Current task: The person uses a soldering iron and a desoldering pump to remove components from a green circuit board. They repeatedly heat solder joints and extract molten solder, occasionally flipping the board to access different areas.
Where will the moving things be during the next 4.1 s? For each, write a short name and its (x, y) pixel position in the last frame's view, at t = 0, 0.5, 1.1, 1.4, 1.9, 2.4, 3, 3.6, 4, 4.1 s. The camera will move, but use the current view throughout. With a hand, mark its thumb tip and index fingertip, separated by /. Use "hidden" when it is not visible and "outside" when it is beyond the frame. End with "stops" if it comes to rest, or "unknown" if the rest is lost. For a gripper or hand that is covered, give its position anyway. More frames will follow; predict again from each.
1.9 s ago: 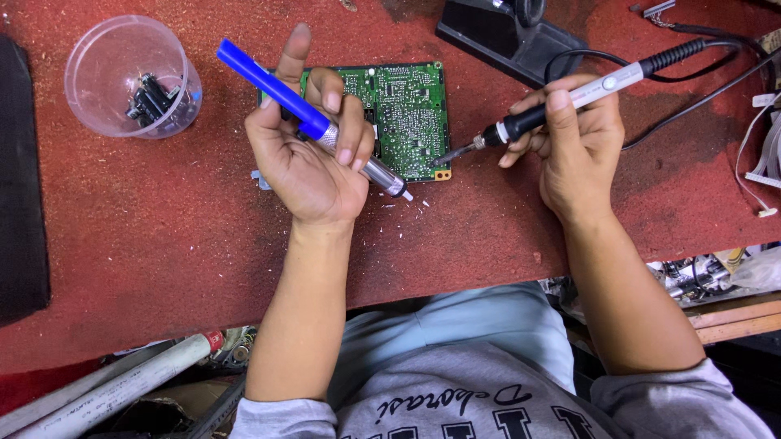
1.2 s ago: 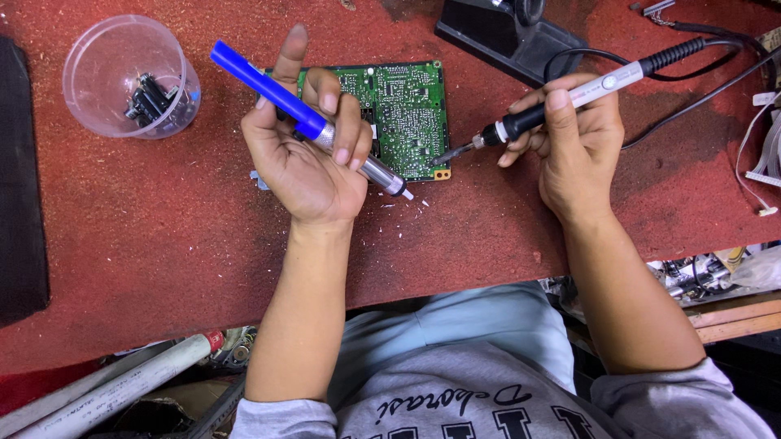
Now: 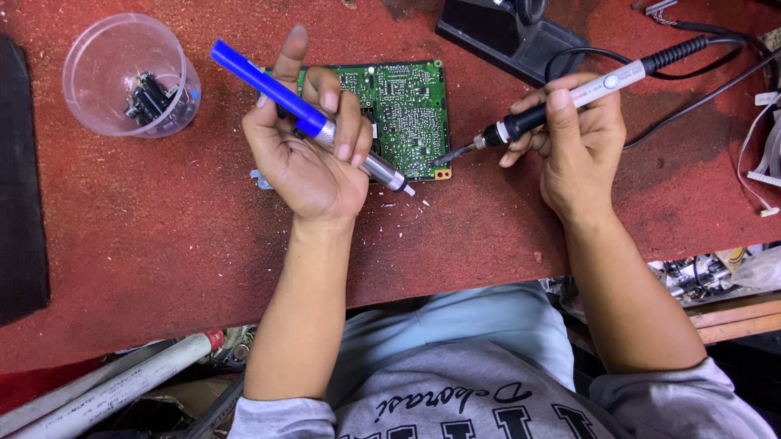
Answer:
blue and silver desoldering pump: (312, 121) (317, 109) (329, 105) (336, 102) (347, 100) (361, 95) (332, 93) stops
soldering iron: (567, 101) (569, 99) (568, 100) (568, 100) (569, 99) (589, 94) (565, 102) stops
left hand: (268, 94)/(301, 31) (267, 92)/(318, 49) (291, 95)/(332, 51) (311, 89)/(333, 51) (336, 89)/(341, 45) (372, 96)/(368, 54) (320, 82)/(320, 40) (310, 78)/(313, 39) stops
right hand: (559, 93)/(557, 91) (559, 92)/(558, 87) (559, 93)/(557, 89) (556, 92)/(556, 89) (558, 93)/(556, 91) (583, 82)/(580, 84) (555, 96)/(554, 94) (563, 91)/(562, 88) (558, 93)/(557, 88) (557, 92)/(556, 89)

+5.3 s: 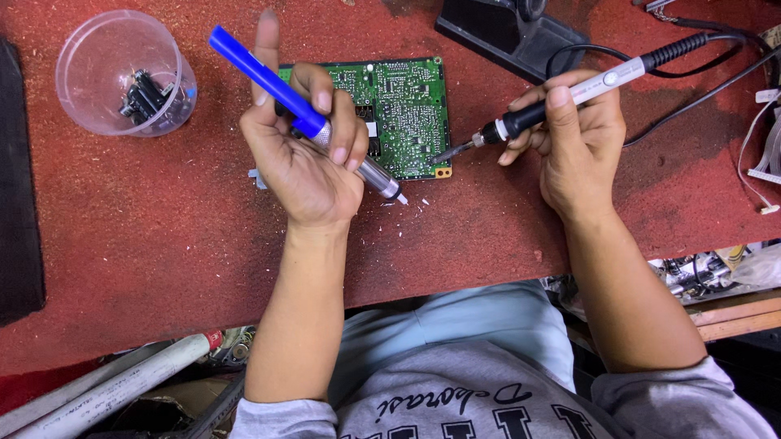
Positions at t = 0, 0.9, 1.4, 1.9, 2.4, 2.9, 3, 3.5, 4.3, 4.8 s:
blue and silver desoldering pump: (312, 123) (309, 116) (311, 115) (311, 115) (309, 114) (318, 103) (326, 102) (347, 102) (369, 85) (296, 98)
soldering iron: (567, 98) (572, 95) (571, 97) (568, 97) (569, 97) (568, 97) (569, 96) (572, 95) (610, 85) (567, 99)
left hand: (269, 88)/(268, 20) (255, 90)/(305, 45) (260, 88)/(311, 48) (261, 89)/(310, 47) (258, 91)/(309, 47) (292, 89)/(308, 39) (305, 92)/(315, 43) (344, 101)/(349, 49) (391, 93)/(383, 45) (217, 80)/(296, 42)
right hand: (559, 90)/(557, 88) (562, 89)/(561, 86) (559, 90)/(558, 86) (558, 90)/(556, 89) (561, 89)/(559, 87) (557, 91)/(557, 88) (559, 90)/(558, 86) (562, 91)/(562, 84) (610, 72)/(604, 72) (558, 92)/(557, 89)

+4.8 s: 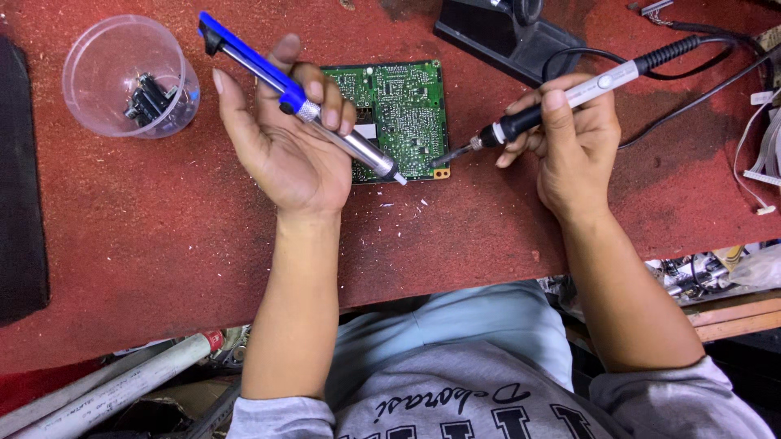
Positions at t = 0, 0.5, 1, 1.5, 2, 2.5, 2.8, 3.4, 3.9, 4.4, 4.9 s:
blue and silver desoldering pump: (297, 100) (293, 119) (303, 121) (303, 122) (303, 121) (303, 121) (305, 120) (317, 108) (361, 99) (447, 106) (324, 94)
soldering iron: (563, 100) (564, 98) (567, 97) (565, 99) (565, 99) (564, 98) (563, 97) (563, 98) (578, 95) (602, 86) (564, 100)
left hand: (220, 82)/(297, 46) (187, 101)/(297, 123) (263, 89)/(247, 16) (259, 89)/(285, 18) (259, 91)/(290, 22) (259, 90)/(293, 25) (261, 90)/(296, 28) (278, 91)/(314, 41) (351, 95)/(366, 50) (467, 131)/(456, 59) (269, 80)/(321, 26)
right hand: (553, 94)/(553, 91) (554, 93)/(554, 90) (557, 91)/(554, 91) (556, 93)/(553, 88) (555, 91)/(554, 92) (555, 93)/(553, 91) (553, 94)/(551, 91) (554, 91)/(553, 88) (571, 87)/(569, 85) (596, 75)/(590, 76) (554, 94)/(553, 91)

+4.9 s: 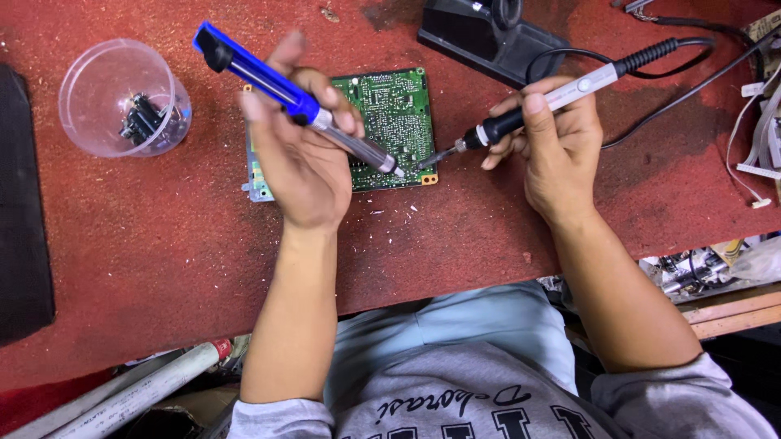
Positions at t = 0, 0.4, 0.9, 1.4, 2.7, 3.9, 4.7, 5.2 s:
blue and silver desoldering pump: (304, 109) (300, 143) (296, 132) (296, 130) (295, 131) (294, 129) (295, 121) (303, 106)
left hand: (247, 98)/(298, 43) (214, 104)/(307, 133) (261, 98)/(219, 38) (257, 98)/(270, 38) (256, 99)/(272, 45) (251, 97)/(271, 44) (246, 94)/(279, 51) (277, 91)/(286, 51)

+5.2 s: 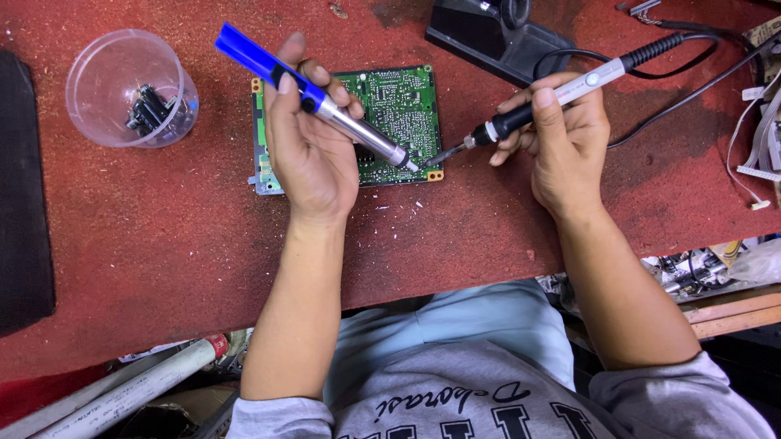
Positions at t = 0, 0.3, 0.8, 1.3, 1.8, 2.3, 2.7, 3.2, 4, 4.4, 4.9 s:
blue and silver desoldering pump: (314, 99) (322, 97) (321, 96) (319, 95) (334, 96) (387, 109) (360, 95) (347, 126) (340, 167) (291, 131) (307, 129)
soldering iron: (552, 98) (552, 97) (551, 98) (551, 98) (552, 98) (584, 88) (558, 95) (550, 99) (568, 70) outside (477, 108)
green circuit board: (366, 126) (366, 126) (366, 126) (366, 126) (366, 126) (366, 126) (366, 126) (366, 126) (352, 128) (335, 124) (336, 113)
left hand: (289, 83)/(297, 44) (298, 83)/(306, 45) (295, 80)/(303, 43) (293, 79)/(301, 44) (317, 84)/(317, 40) (406, 122)/(380, 51) (381, 105)/(353, 45) (387, 127)/(359, 129) (364, 157)/(362, 152) (339, 105)/(321, 111) (340, 95)/(325, 97)
right hand: (542, 94)/(543, 87) (543, 93)/(543, 88) (541, 93)/(543, 89) (541, 95)/(543, 91) (542, 95)/(542, 89) (577, 78)/(572, 79) (547, 91)/(549, 86) (538, 95)/(538, 93) (561, 59)/(559, 61) outside (432, 104)/(449, 95)

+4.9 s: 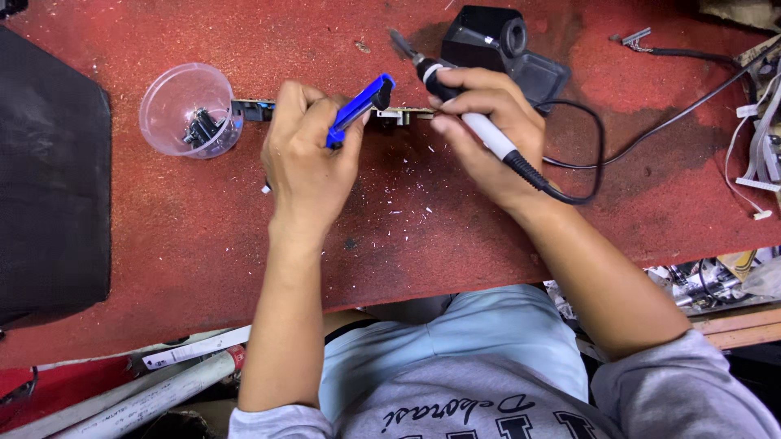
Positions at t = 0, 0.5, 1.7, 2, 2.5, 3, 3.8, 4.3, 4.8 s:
blue and silver desoldering pump: (332, 137) (380, 160) (378, 173) (356, 178) (324, 209) (355, 206) (346, 205) (282, 140) (278, 136)
soldering iron: (473, 118) (456, 126) (443, 137) (460, 123) (446, 138) (505, 92) (509, 102) (527, 95) (533, 99)
green circuit board: (354, 112) (331, 112) (316, 111) (314, 110) (308, 128) (340, 146) stops
left hand: (360, 109)/(348, 111) (391, 135)/(385, 134) (390, 137)/(384, 149) (375, 150)/(366, 147) (352, 183)/(352, 174) (379, 192)/(356, 215) (368, 202)/(362, 201) (306, 126)/(284, 111) (302, 116)/(283, 106)
right hand: (436, 115)/(449, 108) (429, 115)/(436, 112) (409, 126)/(423, 126) (430, 121)/(440, 111) (418, 138)/(429, 126) (489, 92)/(509, 70) (493, 106)/(504, 84) (521, 88)/(530, 73) (525, 93)/(536, 76)

